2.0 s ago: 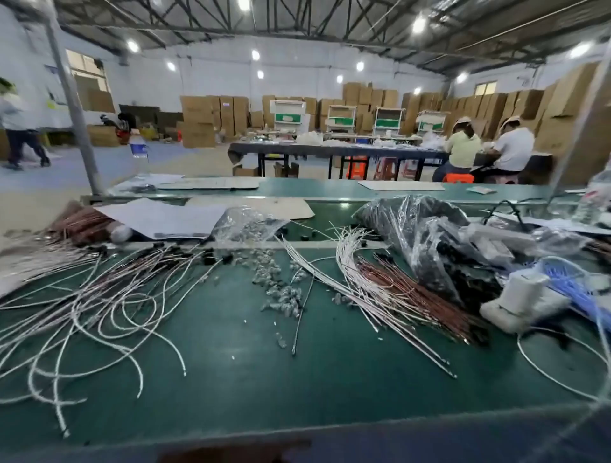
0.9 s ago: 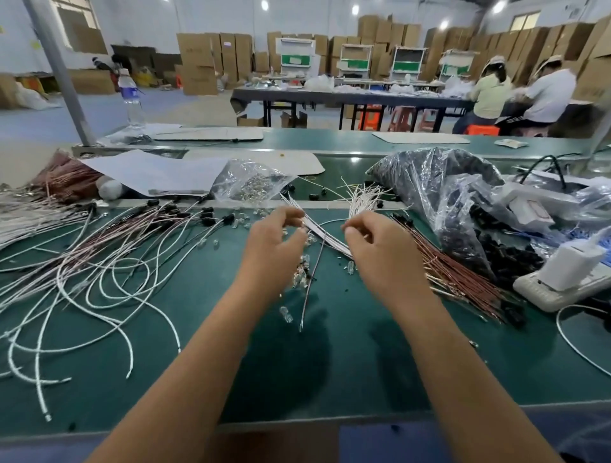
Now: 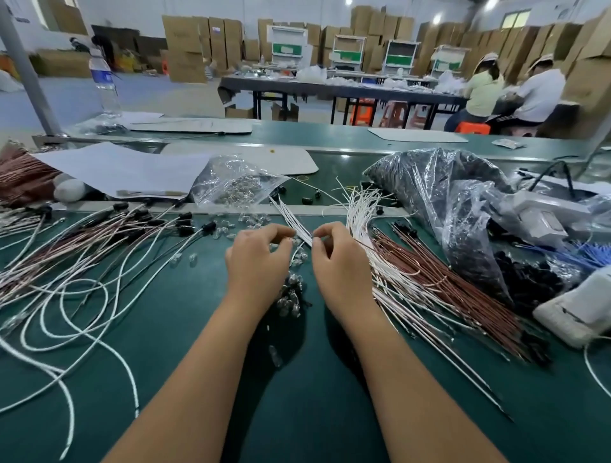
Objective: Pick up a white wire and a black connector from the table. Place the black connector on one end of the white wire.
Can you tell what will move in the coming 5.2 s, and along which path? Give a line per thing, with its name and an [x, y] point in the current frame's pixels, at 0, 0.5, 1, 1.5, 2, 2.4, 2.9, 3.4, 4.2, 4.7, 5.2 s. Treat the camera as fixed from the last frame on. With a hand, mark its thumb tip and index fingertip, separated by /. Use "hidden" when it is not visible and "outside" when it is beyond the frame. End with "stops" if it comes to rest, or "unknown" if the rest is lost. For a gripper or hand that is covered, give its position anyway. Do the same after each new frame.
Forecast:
white wire: hidden hidden hidden [371, 218] [406, 216] [427, 266] [349, 281] [344, 280] [412, 305] [428, 321] [429, 318]
black connector: hidden hidden hidden hidden hidden hidden hidden [370, 178] [278, 225] [276, 228] [296, 240]
left hand: [288, 236]/[298, 230] [258, 233]/[270, 223] [302, 259]/[318, 251] [282, 232]/[298, 192] [264, 223]/[272, 219] [304, 240]/[314, 229] [285, 228]/[289, 239] [282, 230]/[289, 234] [275, 234]/[275, 221] [274, 235]/[275, 221] [293, 250]/[293, 226]
right hand: [315, 237]/[313, 236] [362, 219]/[355, 211] [337, 257]/[336, 258] [346, 229]/[342, 227] [382, 222]/[379, 215] [324, 245]/[324, 242] [399, 212]/[398, 215] [397, 199]/[396, 197] [302, 226]/[299, 229] [309, 233]/[303, 230] [313, 239]/[301, 225]

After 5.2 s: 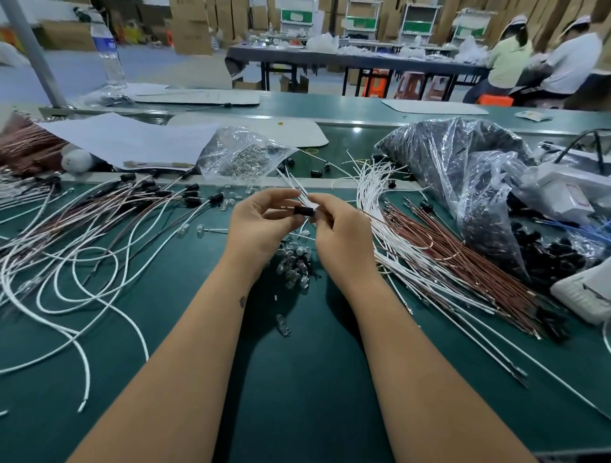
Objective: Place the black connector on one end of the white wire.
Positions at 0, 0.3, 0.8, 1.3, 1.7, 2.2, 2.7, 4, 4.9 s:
white wire: [439, 291] [437, 290] [324, 207] [157, 257] [129, 255] [126, 252] stops
black connector: [304, 211] [306, 212] [322, 206] [317, 213] [312, 217] [301, 209] [304, 208] [308, 207] [289, 203]
brown wire: hidden hidden hidden hidden hidden hidden hidden [338, 264] [334, 212]
left hand: [301, 221]/[300, 196] [297, 209]/[300, 195] [261, 200]/[277, 178] [271, 213]/[280, 201] [286, 213]/[294, 207] [290, 210]/[294, 209] [294, 210]/[297, 211] [301, 205]/[302, 207] [277, 196]/[280, 204]
right hand: [321, 211]/[309, 196] [312, 217]/[303, 209] [333, 210]/[326, 205] [327, 216]/[320, 211] [316, 221]/[312, 216] [323, 210]/[319, 207] [326, 203]/[323, 209] [338, 200]/[332, 208] [332, 206]/[325, 206]

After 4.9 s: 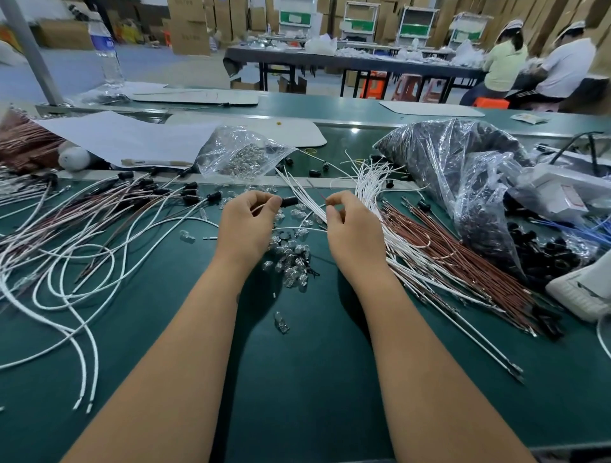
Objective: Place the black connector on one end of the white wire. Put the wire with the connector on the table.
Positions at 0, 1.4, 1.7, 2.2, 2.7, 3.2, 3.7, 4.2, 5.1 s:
black connector: [288, 201] [298, 207] [299, 206] [303, 206] [302, 209] [312, 211] [310, 211] [305, 208] [308, 212]
brown wire: [334, 210] [328, 205] [324, 208] [320, 208] [316, 212] [291, 209] [298, 212] [226, 236] [227, 246]
left hand: [277, 195]/[280, 202] [286, 202]/[291, 206] [288, 200]/[292, 203] [295, 208]/[295, 203] [294, 212]/[294, 211] [279, 206]/[279, 204] [295, 212]/[306, 199] [293, 210]/[294, 205] [297, 218]/[302, 228]
right hand: [331, 205]/[324, 204] [338, 201]/[322, 199] [334, 205]/[317, 204] [333, 205]/[317, 203] [322, 216]/[313, 193] [322, 215]/[311, 207] [319, 212]/[311, 208] [319, 215]/[314, 200] [324, 208]/[318, 207]

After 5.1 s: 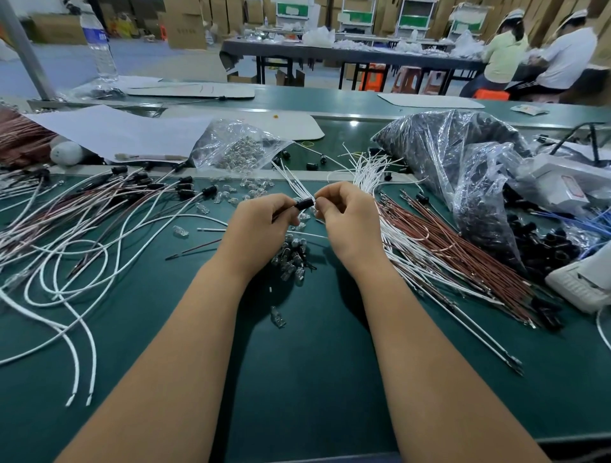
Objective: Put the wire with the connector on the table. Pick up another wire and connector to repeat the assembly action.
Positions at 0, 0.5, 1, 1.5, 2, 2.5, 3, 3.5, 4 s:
black connector: [304, 204] [301, 200] [301, 199] [301, 200] [272, 187] [290, 195] [303, 203] [299, 208] [301, 208]
brown wire: [221, 240] [218, 247] [216, 248] [211, 251] [202, 257] [205, 257] stops
small clear bulb: hidden hidden hidden hidden [283, 241] [313, 206] [318, 200] [312, 206] [312, 205]
left hand: [293, 211]/[297, 221] [288, 207]/[293, 213] [290, 205]/[293, 211] [290, 209]/[297, 206] [265, 192]/[270, 199] [279, 202]/[289, 211] [296, 209]/[297, 213] [291, 212]/[294, 219] [291, 213]/[297, 218]
right hand: [319, 201]/[314, 199] [314, 198]/[314, 194] [312, 202]/[307, 197] [307, 201]/[307, 201] [282, 238]/[291, 238] [318, 207]/[308, 209] [324, 189]/[321, 192] [313, 202]/[310, 206] [312, 202]/[311, 204]

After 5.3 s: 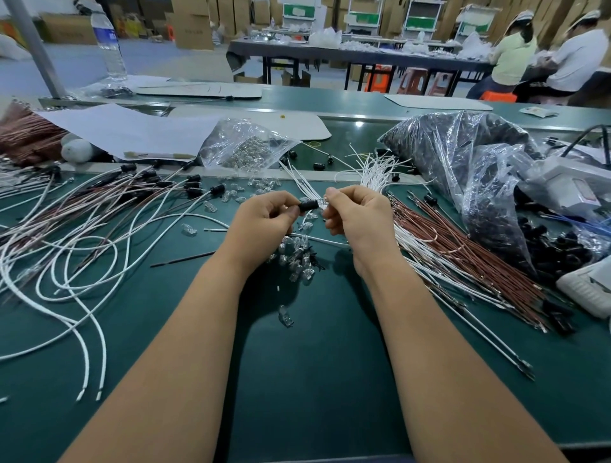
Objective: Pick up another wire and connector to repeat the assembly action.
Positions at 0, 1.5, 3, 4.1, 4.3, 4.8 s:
right hand: [327, 191]/[326, 202] [323, 203]/[324, 209] [324, 193]/[324, 196] [319, 196]/[319, 196] [320, 198]/[318, 202] [317, 203]/[318, 211]

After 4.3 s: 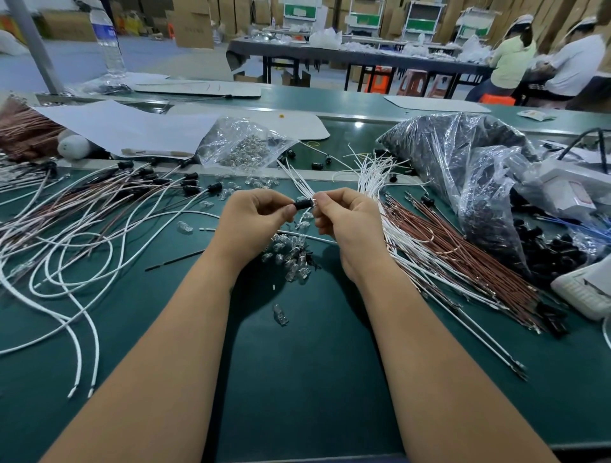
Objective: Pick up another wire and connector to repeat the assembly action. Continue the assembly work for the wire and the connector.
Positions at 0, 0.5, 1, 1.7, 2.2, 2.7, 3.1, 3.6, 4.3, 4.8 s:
white wire: [122, 239] [126, 238] [128, 241] [130, 264] [17, 250] outside hidden hidden hidden hidden
black connector: [304, 203] [303, 209] [303, 206] [396, 179] [209, 132] [182, 142] stops
brown wire: [206, 250] [206, 249] [209, 248] [301, 197] [118, 127] [130, 170] hidden hidden hidden hidden
white wire: [330, 242] [330, 242] [330, 242] [330, 242] [330, 242] [330, 242] [330, 242] [301, 227] [412, 247] [433, 242]
left hand: [295, 210]/[299, 208] [295, 212]/[298, 215] [298, 212]/[302, 215] [295, 199]/[299, 209] [103, 130]/[113, 138] [171, 212]/[186, 184] [118, 200]/[144, 182] [243, 214]/[257, 218] [288, 187]/[300, 184] [291, 187]/[287, 194]
right hand: [316, 197]/[314, 201] [313, 202]/[314, 210] [311, 196]/[311, 207] [396, 182]/[405, 173] [319, 191]/[315, 176] [172, 348]/[191, 299] [266, 339]/[263, 313] [306, 202]/[305, 193] [315, 200]/[311, 200] [344, 175]/[340, 173]

